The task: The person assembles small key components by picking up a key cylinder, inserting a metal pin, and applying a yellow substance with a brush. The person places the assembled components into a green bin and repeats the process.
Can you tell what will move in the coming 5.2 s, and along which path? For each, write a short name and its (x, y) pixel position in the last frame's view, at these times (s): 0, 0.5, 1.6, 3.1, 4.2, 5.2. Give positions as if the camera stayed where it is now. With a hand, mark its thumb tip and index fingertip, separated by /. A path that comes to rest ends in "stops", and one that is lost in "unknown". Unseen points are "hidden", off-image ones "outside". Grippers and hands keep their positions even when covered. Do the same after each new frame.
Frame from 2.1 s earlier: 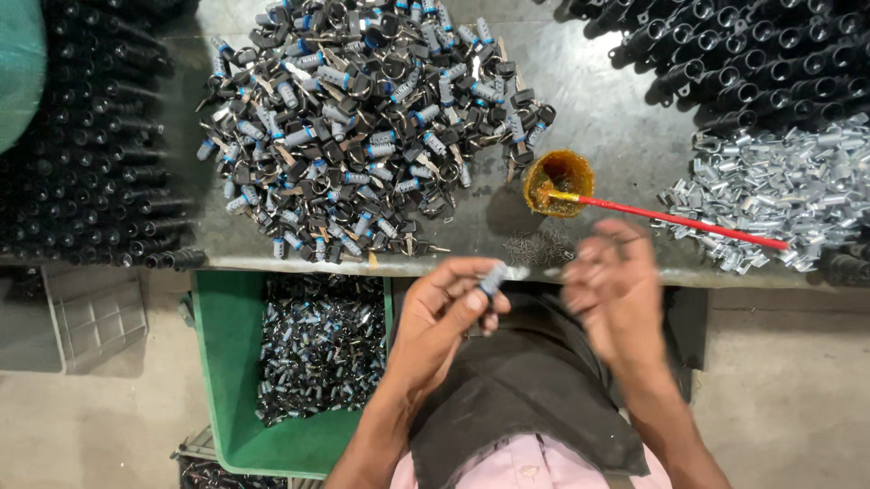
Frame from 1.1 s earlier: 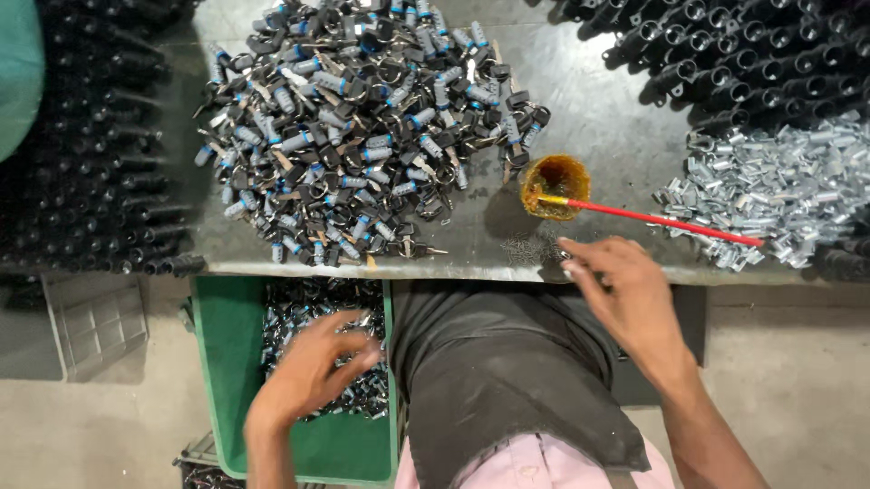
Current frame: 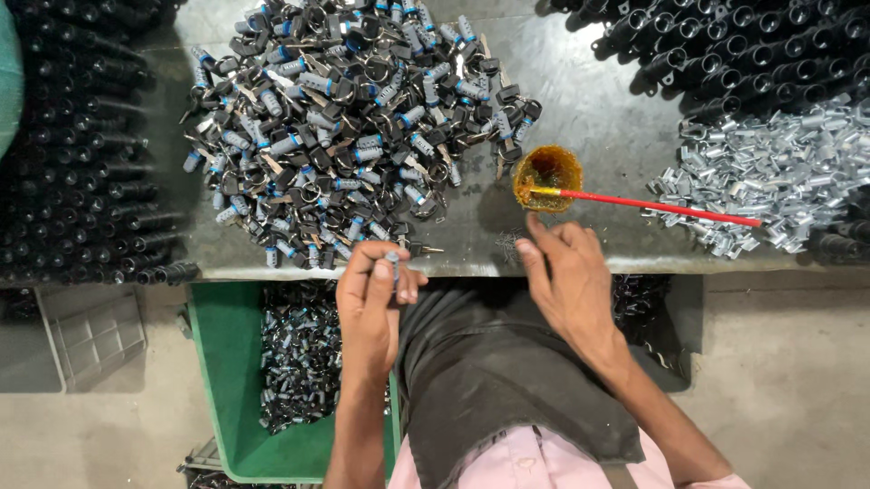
red-handled brush: (644, 205) (644, 205) (644, 205) (641, 228) (642, 217) (642, 217)
grey key cylinder with keys: (393, 268) (415, 261) (456, 260) (496, 227) hidden hidden
grey key cylinder with keys: hidden hidden hidden hidden (427, 199) (483, 281)
left hand: (385, 261)/(402, 258) (415, 268)/(431, 257) (458, 263)/(463, 244) (477, 229)/(492, 224) (432, 203)/(415, 194) (470, 288)/(488, 274)
right hand: (522, 248)/(529, 218) (482, 262)/(502, 217) (502, 274)/(503, 266) (645, 224)/(641, 218) (492, 278)/(500, 272) (494, 288)/(509, 270)

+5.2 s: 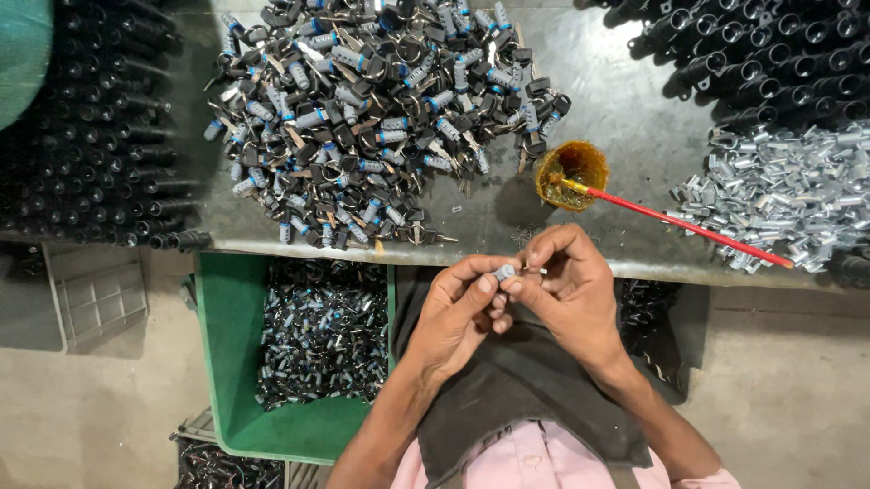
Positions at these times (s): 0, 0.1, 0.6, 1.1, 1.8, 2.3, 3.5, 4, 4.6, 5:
grey key cylinder with keys: (503, 274) (508, 278) (429, 233) (415, 240) (438, 250) (476, 260) (470, 267) (486, 280) (486, 267) (496, 274)
left hand: (490, 279)/(509, 268) (492, 283)/(511, 272) (420, 239)/(436, 223) (410, 248)/(423, 231) (428, 255)/(453, 247) (473, 268)/(497, 261) (475, 271)/(489, 270) (497, 288)/(495, 294) (476, 273)/(489, 258) (483, 282)/(496, 270)
right hand: (514, 283)/(531, 265) (519, 286)/(533, 267) (513, 227)/(490, 232) (542, 255)/(519, 243) (559, 275)/(544, 229) (564, 270)/(542, 222) (524, 289)/(520, 280) (512, 298)/(516, 288) (504, 276)/(514, 270) (510, 283)/(516, 277)

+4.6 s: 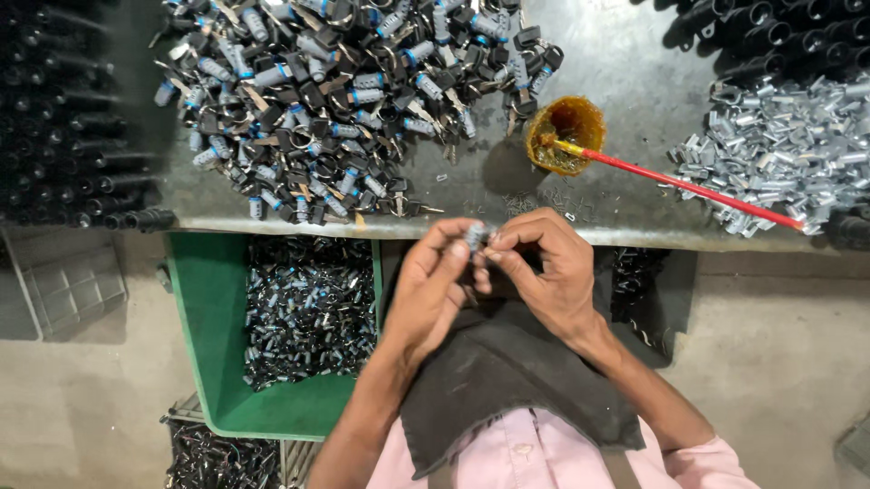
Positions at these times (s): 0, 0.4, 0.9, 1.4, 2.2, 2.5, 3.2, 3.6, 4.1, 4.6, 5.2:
red-handled brush: (676, 183) (676, 183) (677, 181) (697, 197) (686, 176) (686, 176) (686, 176) (686, 176) (686, 176) (711, 170) (697, 167)
grey key cylinder with keys: (474, 239) (485, 246) (494, 215) (513, 196) hidden hidden hidden hidden hidden hidden hidden
grey key cylinder with keys: hidden hidden hidden hidden hidden (360, 146) (505, 265) (505, 265) (507, 239) (503, 168) hidden
left hand: (464, 245)/(478, 229) (472, 255)/(485, 242) (479, 219)/(488, 209) (490, 198)/(509, 194) (411, 131)/(414, 119) (361, 146)/(364, 126) (494, 276)/(506, 261) (489, 269)/(507, 256) (495, 247)/(504, 226) (486, 167)/(503, 167) (365, 306)/(371, 303)
right hand: (494, 248)/(505, 241) (501, 255)/(507, 248) (648, 176)/(660, 165) (677, 180)/(681, 174) (463, 256)/(464, 213) (475, 258)/(474, 245) (519, 278)/(526, 266) (520, 276)/(528, 266) (624, 214)/(644, 170) (724, 158)/(714, 157) (504, 259)/(495, 220)

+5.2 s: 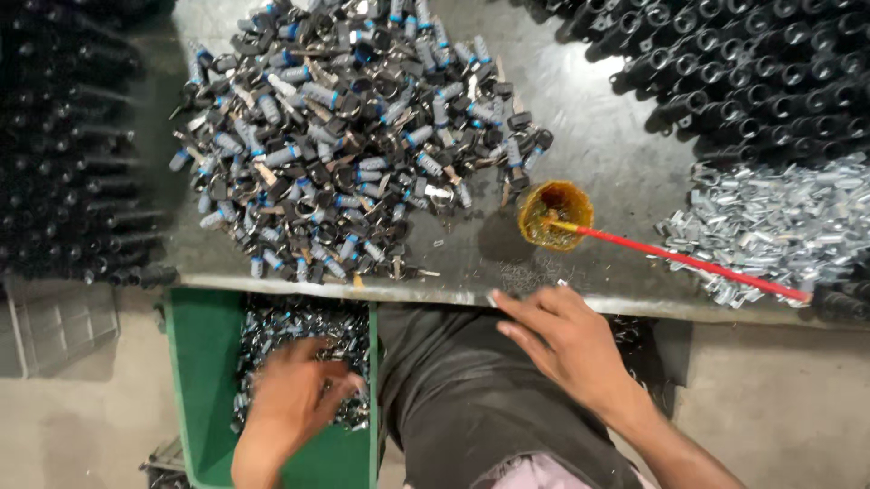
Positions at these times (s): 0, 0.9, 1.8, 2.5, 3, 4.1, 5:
red-handled brush: (677, 258) (677, 258) (677, 258) (677, 258) (677, 258) (689, 280) (696, 291)
grey key cylinder with keys: hidden (385, 221) (491, 320) (507, 330) (508, 335) (514, 265) hidden
left hand: (375, 376)/(380, 371) (399, 223)/(376, 209) (485, 328)/(493, 311) (496, 341)/(508, 326) (497, 343)/(509, 329) (502, 264)/(509, 257) (358, 298)/(345, 272)
right hand: (506, 332)/(499, 295) (489, 321)/(496, 309) (525, 321)/(530, 330) (517, 340)/(526, 334) (523, 346)/(533, 338) (666, 266)/(668, 257) (496, 321)/(491, 286)

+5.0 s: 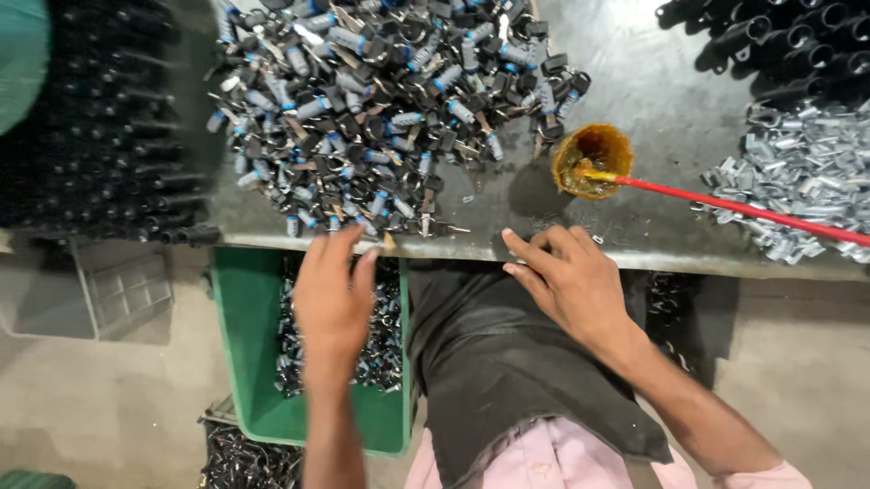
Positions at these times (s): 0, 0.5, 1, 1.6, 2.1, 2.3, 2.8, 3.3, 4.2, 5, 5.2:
grey key cylinder with keys: (379, 204) (391, 208) (460, 275) hidden hidden hidden hidden (500, 230) (503, 252) (546, 256) (547, 259)
left hand: (373, 255)/(360, 231) (390, 212)/(377, 202) (448, 246)/(488, 266) (531, 264)/(561, 246) (574, 245)/(602, 233) (576, 240)/(603, 229) (545, 244)/(583, 227) (493, 240)/(515, 231) (507, 254)/(519, 253) (535, 268)/(542, 251) (535, 270)/(544, 254)
right hand: (512, 275)/(506, 239) (501, 273)/(501, 243) (526, 275)/(539, 276) (575, 256)/(585, 256) (597, 247)/(611, 247) (604, 241)/(618, 241) (592, 236)/(601, 232) (531, 236)/(535, 233) (518, 255)/(524, 246) (555, 271)/(564, 265) (556, 274)/(565, 264)

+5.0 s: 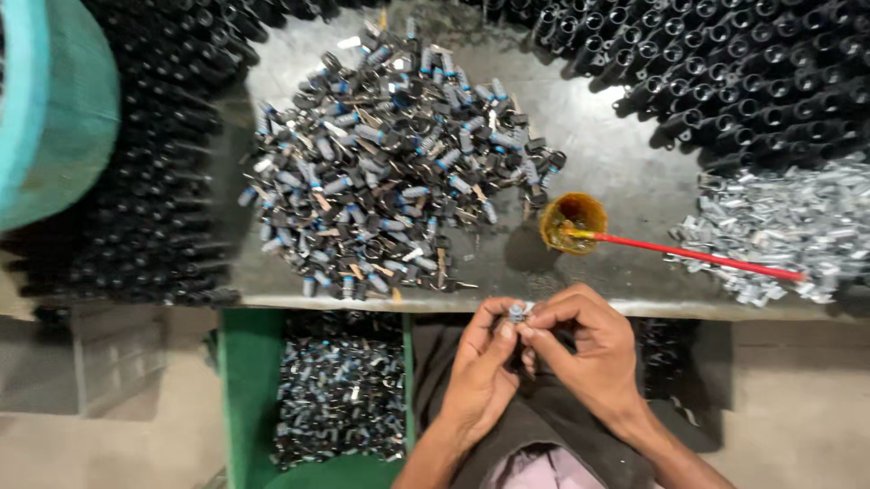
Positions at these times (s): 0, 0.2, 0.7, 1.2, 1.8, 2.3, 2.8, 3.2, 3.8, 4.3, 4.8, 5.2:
red-handled brush: (684, 254) (684, 254) (684, 254) (683, 275) (666, 266) stops
grey key cylinder with keys: (517, 314) (519, 317) (517, 324) (520, 266) (404, 381) hidden hidden hidden hidden hidden hidden hidden
grey key cylinder with keys: hidden hidden hidden hidden hidden hidden hidden hidden (487, 322) (502, 326) (506, 331) (522, 335)
left hand: (508, 326)/(515, 309) (509, 328)/(517, 313) (506, 338)/(518, 315) (506, 270)/(518, 263) (392, 387)/(398, 368) (422, 275)/(423, 264) (417, 275)/(416, 260) (423, 287)/(433, 269) (477, 330)/(486, 314) (491, 335)/(502, 324) (496, 338)/(507, 324) (509, 345)/(520, 331)
right hand: (529, 329)/(537, 323) (530, 332)/(538, 322) (585, 323)/(611, 278) (688, 268)/(682, 264) (542, 331)/(537, 300) (494, 325)/(492, 284) (523, 335)/(526, 325) (524, 328)/(536, 330) (515, 340)/(523, 333) (516, 338)/(521, 330) (523, 342)/(530, 333) (609, 308)/(628, 270)

